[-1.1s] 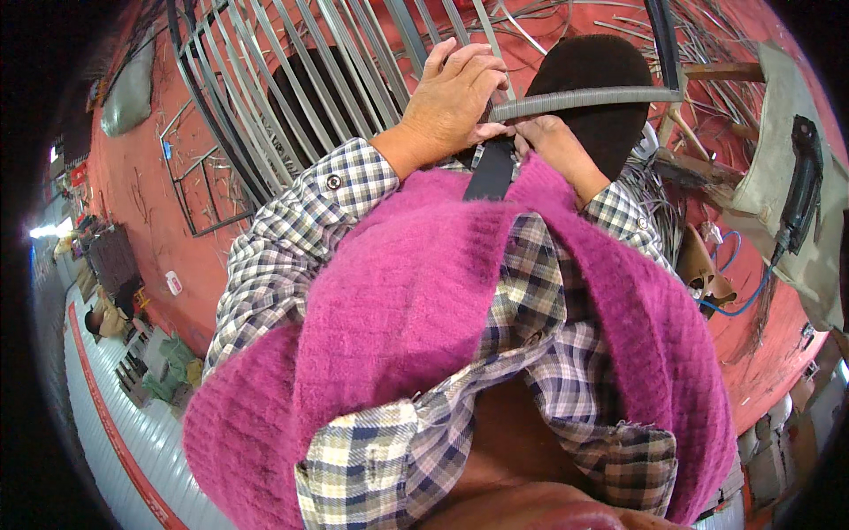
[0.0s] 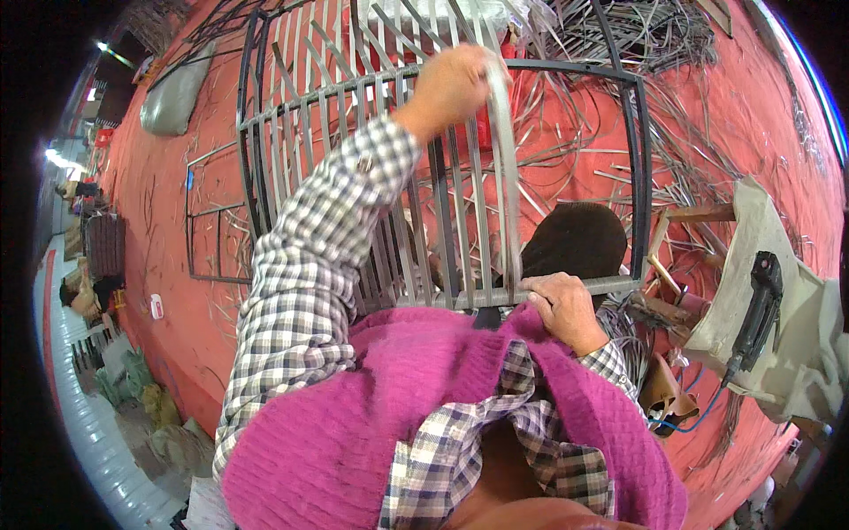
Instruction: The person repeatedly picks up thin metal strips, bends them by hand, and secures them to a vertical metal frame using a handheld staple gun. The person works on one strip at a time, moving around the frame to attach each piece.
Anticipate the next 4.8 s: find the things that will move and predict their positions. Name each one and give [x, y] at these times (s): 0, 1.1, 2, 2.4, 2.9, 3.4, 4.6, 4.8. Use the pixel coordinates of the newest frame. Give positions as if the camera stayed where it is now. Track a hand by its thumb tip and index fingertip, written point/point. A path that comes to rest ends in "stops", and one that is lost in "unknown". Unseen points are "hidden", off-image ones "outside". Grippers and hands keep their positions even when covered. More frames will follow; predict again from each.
black pneumatic staple gun: [757, 311] [757, 311] [757, 311] [757, 311] [757, 311] [757, 311] [757, 311] [758, 286]
thin gray strip: [504, 146] [506, 72] [498, 112] [498, 119] [508, 106] [497, 122] [497, 116] [494, 113]
left hand: [504, 86]/[499, 82] [495, 73]/[478, 79] [497, 75]/[485, 80] [507, 83]/[500, 74] [504, 80]/[494, 76] [511, 85]/[505, 68] [508, 69]/[480, 68] [509, 66]/[482, 67]
right hand: [531, 295]/[526, 287] [506, 95]/[493, 87] [520, 59]/[511, 85] [529, 54]/[528, 58] [515, 120]/[511, 131] [500, 52]/[498, 52] [652, 99]/[647, 89] [763, 276]/[775, 271]

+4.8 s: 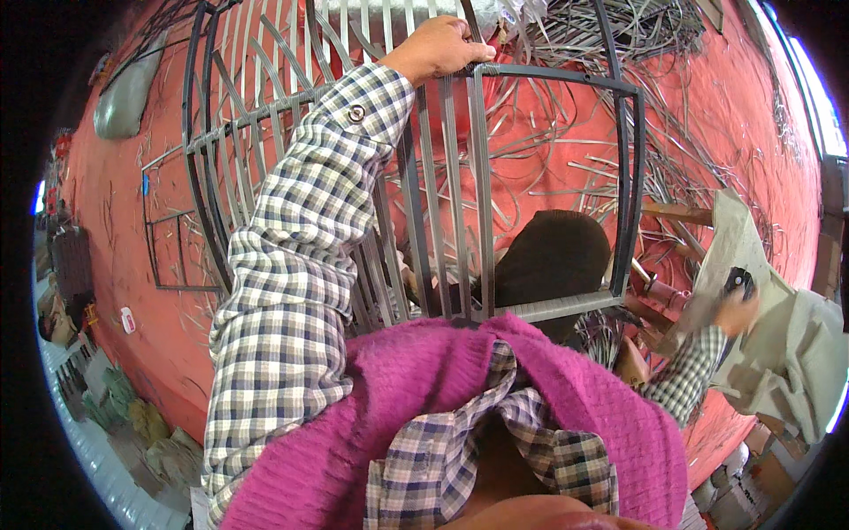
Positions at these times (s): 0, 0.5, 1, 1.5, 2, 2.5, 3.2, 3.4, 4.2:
black pneumatic staple gun: [734, 294] [723, 267] [695, 213] [570, 131] [566, 126] [657, 186] [755, 314] [784, 325] [784, 325]
thin gray strip: [478, 109] [488, 84] [482, 108] [500, 121] [497, 124] [482, 119] [557, 122] [591, 111] [633, 170]
left hand: [501, 57]/[466, 55] [501, 59]/[476, 56] [492, 56]/[469, 50] [513, 57]/[481, 53] [503, 59]/[485, 56] [494, 54]/[461, 65] [582, 69]/[515, 57] [612, 73]/[560, 48] unknown
right hand: [739, 282]/[751, 278] [560, 226]/[564, 213] [675, 255]/[675, 249] [598, 134]/[603, 155] [584, 136]/[593, 160] [648, 187]/[648, 193] [744, 261]/[765, 251] [741, 147]/[759, 123] unknown

